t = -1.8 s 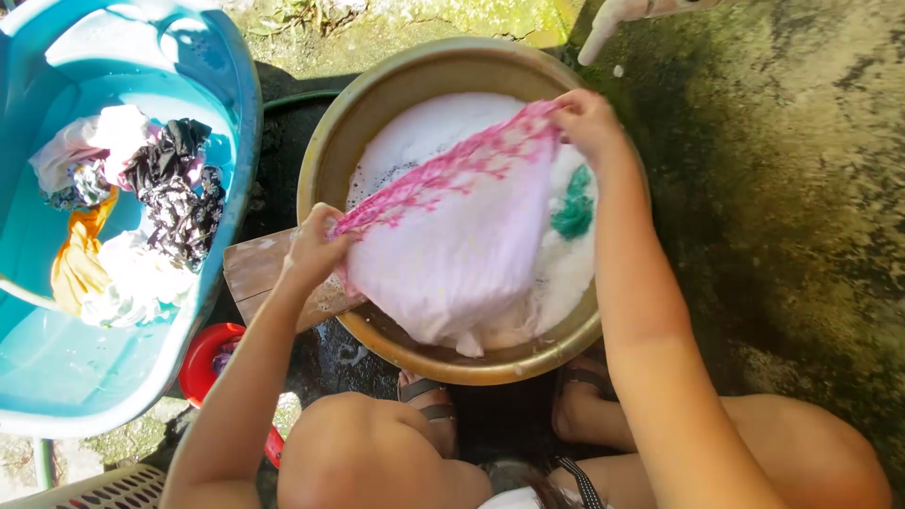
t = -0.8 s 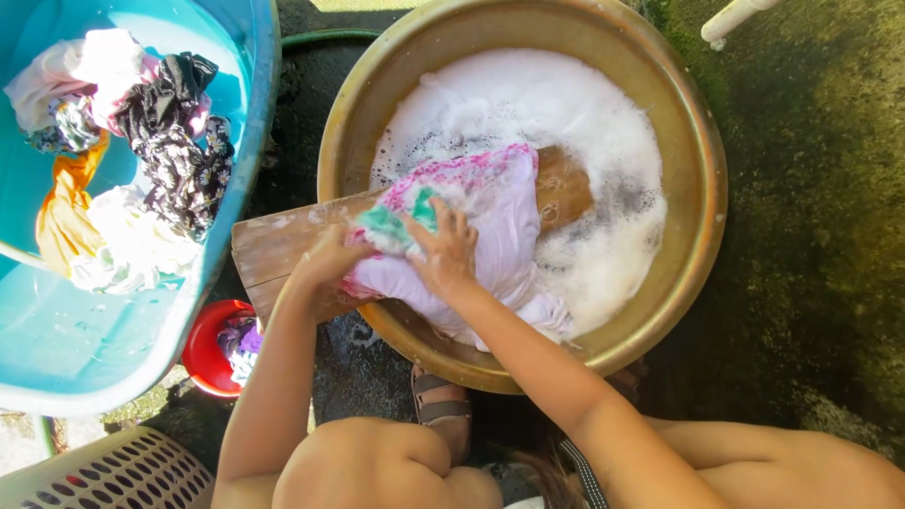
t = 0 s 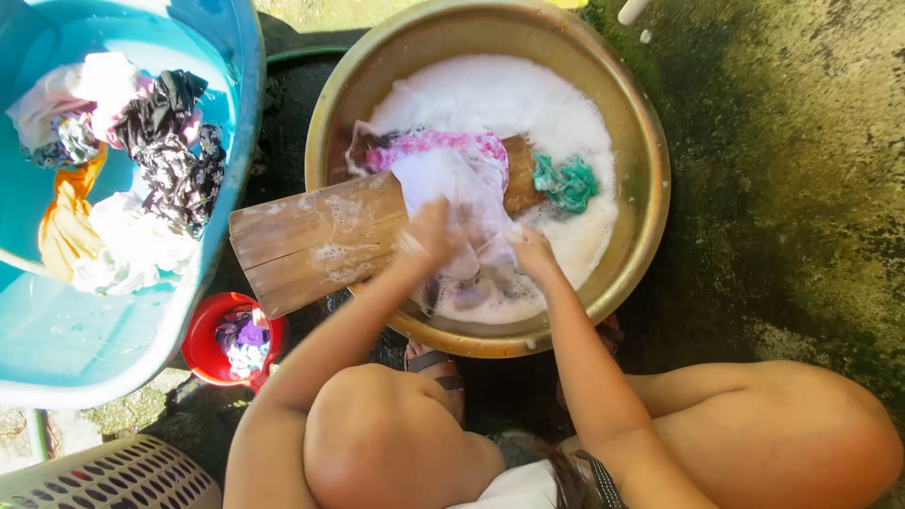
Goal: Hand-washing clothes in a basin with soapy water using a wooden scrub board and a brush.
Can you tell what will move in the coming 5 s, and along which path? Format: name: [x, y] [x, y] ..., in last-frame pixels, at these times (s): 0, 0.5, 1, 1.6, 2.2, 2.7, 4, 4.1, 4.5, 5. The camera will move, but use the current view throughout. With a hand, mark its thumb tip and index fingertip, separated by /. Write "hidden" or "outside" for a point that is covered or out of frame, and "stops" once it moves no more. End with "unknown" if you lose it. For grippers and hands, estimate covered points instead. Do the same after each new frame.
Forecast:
white garment with pink floral trim: [452, 191] [455, 115] [443, 97] [437, 128] [441, 54] outside [459, 222] stops
left hand: [455, 224]/[438, 188] [403, 113]/[395, 83] [391, 110]/[397, 84] [426, 152]/[432, 131] [370, 87]/[372, 38] outside [415, 149]/[415, 155] [424, 150]/[424, 155] [430, 248]/[437, 244] [408, 171]/[406, 176]
right hand: [501, 236]/[500, 233] [527, 5]/outside [488, 82]/[475, 70] [480, 147]/[483, 150] [520, 28]/[505, 2] outside [529, 181]/[542, 158] [505, 162]/[495, 133] [480, 163]/[471, 158] [471, 155]/[475, 150]

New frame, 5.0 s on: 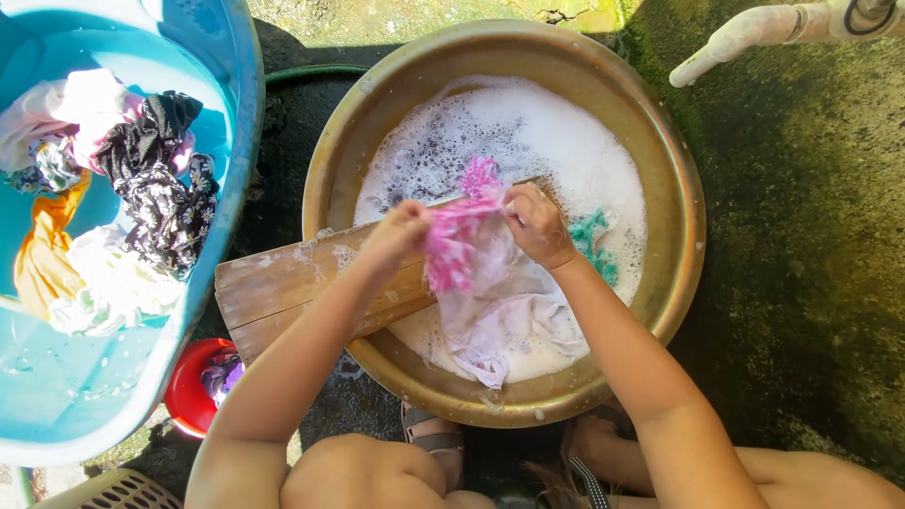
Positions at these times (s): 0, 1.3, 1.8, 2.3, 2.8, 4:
white garment with pink floral trim: [484, 276] [481, 260] [479, 262] [495, 244] [503, 231] [496, 71]
left hand: [434, 218]/[432, 222] [458, 245]/[460, 226] [450, 287]/[451, 278] [457, 266]/[451, 250] [419, 267]/[437, 242] [287, 22]/[286, 31]
right hand: [506, 211]/[512, 208] [514, 258]/[514, 262] [504, 237]/[512, 222] [588, 189]/[603, 179] [572, 106]/[571, 92] [694, 88]/[701, 96]

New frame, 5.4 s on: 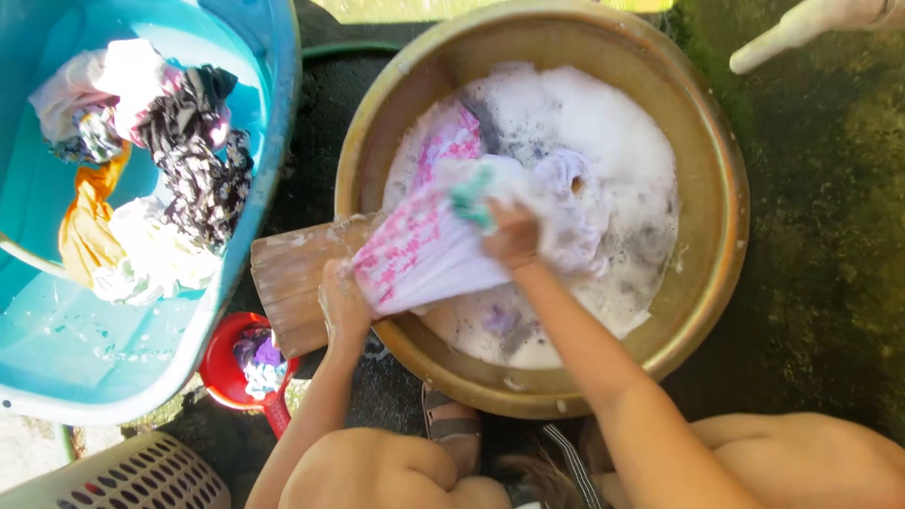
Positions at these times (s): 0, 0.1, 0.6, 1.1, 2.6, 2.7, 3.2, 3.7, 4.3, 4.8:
white garment with pink floral trim: [452, 233] [460, 229] [473, 225] [471, 223] [489, 226] [484, 235] [469, 233] [465, 235] [480, 234] [480, 240]
green scrubbing net: [472, 199] [507, 193] [561, 205] [576, 208] [608, 244] [607, 244] [561, 192] [556, 201] [426, 269] [428, 297]
left hand: [354, 260]/[357, 268] [356, 260]/[357, 269] [372, 290]/[369, 285] [370, 287]/[373, 276] [414, 276]/[400, 253] [405, 292]/[393, 272] [385, 304]/[367, 283] [386, 308]/[368, 292] [381, 337]/[379, 334] [378, 363]/[376, 341]
right hand: [473, 229]/[483, 216] [501, 216]/[515, 204] [519, 201]/[532, 196] [544, 204]/[550, 201] [621, 219]/[638, 216] [601, 220]/[617, 215] [533, 205]/[540, 196] [536, 207]/[543, 201] [413, 272]/[420, 259] [427, 290]/[432, 274]

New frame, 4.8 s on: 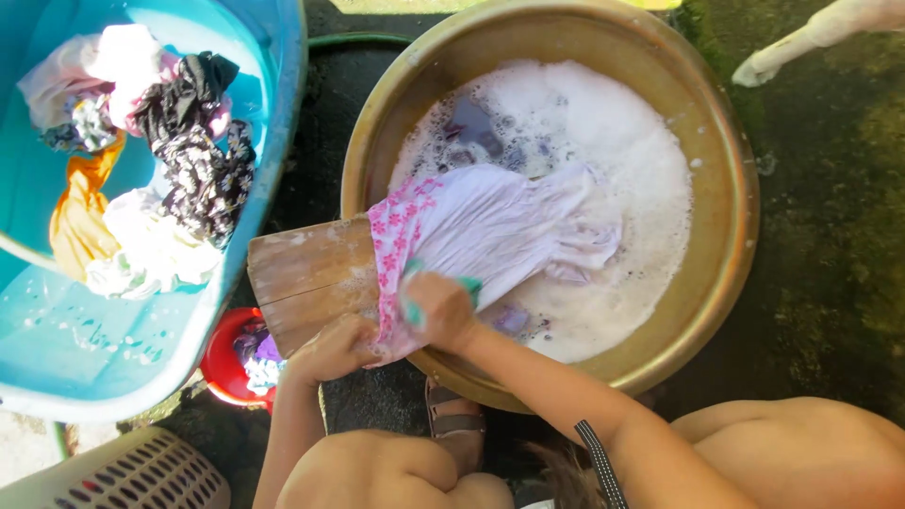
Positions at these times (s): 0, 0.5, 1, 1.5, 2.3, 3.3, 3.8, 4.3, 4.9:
white garment with pink floral trim: [481, 233] [486, 231] [503, 239] [450, 227] [492, 215] [505, 223] [483, 211] [504, 218] [500, 218]
green scrubbing net: [428, 293] [410, 262] [635, 227] [716, 156] [627, 239] [539, 251] [507, 231] [482, 245] [431, 279]
left hand: [377, 358]/[374, 336] [381, 362]/[377, 341] [378, 253]/[401, 228] [294, 226]/[319, 172] [412, 279]/[412, 233] [404, 270]/[393, 266] [384, 280]/[374, 280] [397, 293]/[385, 282] [389, 301]/[383, 297]
right hand: [427, 285]/[432, 269] [422, 271]/[418, 256] [631, 205]/[635, 214] [707, 128]/[700, 121] [644, 208]/[624, 178] [538, 237]/[546, 233] [484, 238]/[508, 211] [473, 242]/[479, 237] [389, 289]/[397, 275]

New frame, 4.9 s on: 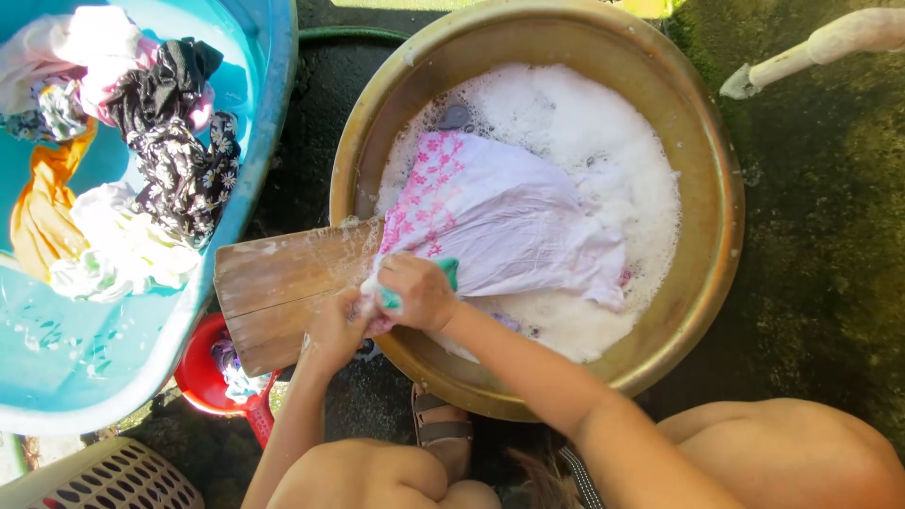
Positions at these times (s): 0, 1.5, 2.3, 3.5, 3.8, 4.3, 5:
white garment with pink floral trim: [495, 223] [478, 241] [490, 235] [507, 230] [484, 241] [487, 245] [511, 235]
green scrubbing net: [421, 283] [534, 231] [593, 290] [444, 235] [530, 213] [576, 224] [619, 266]
left hand: [377, 303]/[371, 298] [397, 288]/[387, 283] [429, 288]/[425, 255] [398, 298]/[383, 252] [409, 306]/[398, 283] [413, 297]/[424, 278] [415, 286]/[411, 274]
right hand: [378, 291]/[387, 277] [512, 218]/[523, 212] [581, 271]/[599, 271] [448, 240]/[451, 224] [509, 221]/[514, 223] [574, 208]/[585, 208] [632, 248]/[647, 251]

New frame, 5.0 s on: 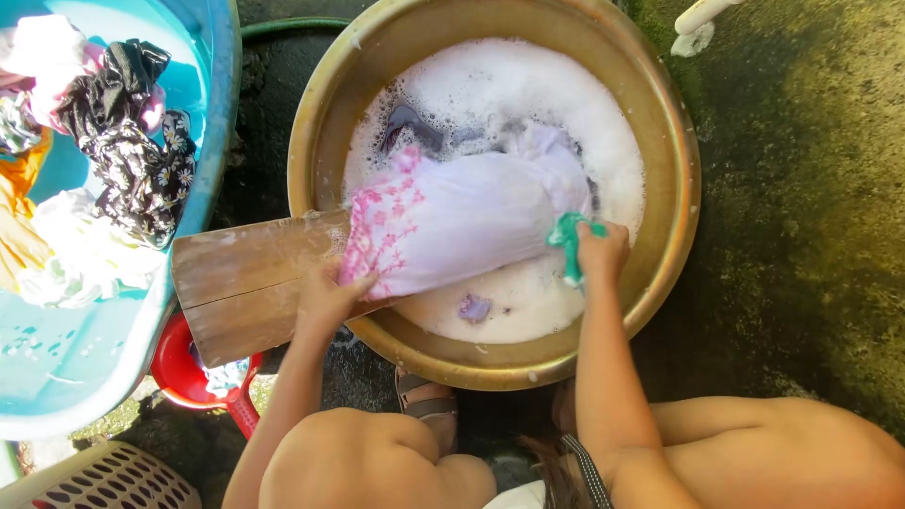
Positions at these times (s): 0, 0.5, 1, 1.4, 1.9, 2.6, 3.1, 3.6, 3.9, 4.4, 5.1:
white garment with pink floral trim: [460, 219] [448, 223] [451, 220] [466, 221] [444, 226] [466, 218] [464, 217] [474, 220] [453, 220] [461, 223] [436, 243]
green scrubbing net: [570, 240] [519, 229] [539, 226] [410, 202] [496, 226] [454, 265] [390, 262] [406, 257] [531, 214] [388, 261] [507, 219]
left hand: [372, 277]/[367, 267] [356, 300]/[341, 284] [358, 304]/[341, 287] [367, 306]/[346, 288] [370, 297]/[353, 286] [351, 259]/[346, 267] [335, 266]/[337, 252] [372, 291]/[376, 291] [349, 272]/[361, 270] [348, 266]/[353, 269] [375, 275]/[371, 269]
right hand: [580, 222]/[594, 223] [487, 210]/[498, 203] [512, 211]/[526, 198] [374, 220]/[379, 212] [469, 218]/[476, 211] [461, 261]/[467, 244] [400, 269]/[398, 244] [422, 256]/[422, 239] [527, 199]/[533, 186] [394, 270]/[392, 243] [490, 219]/[493, 205]

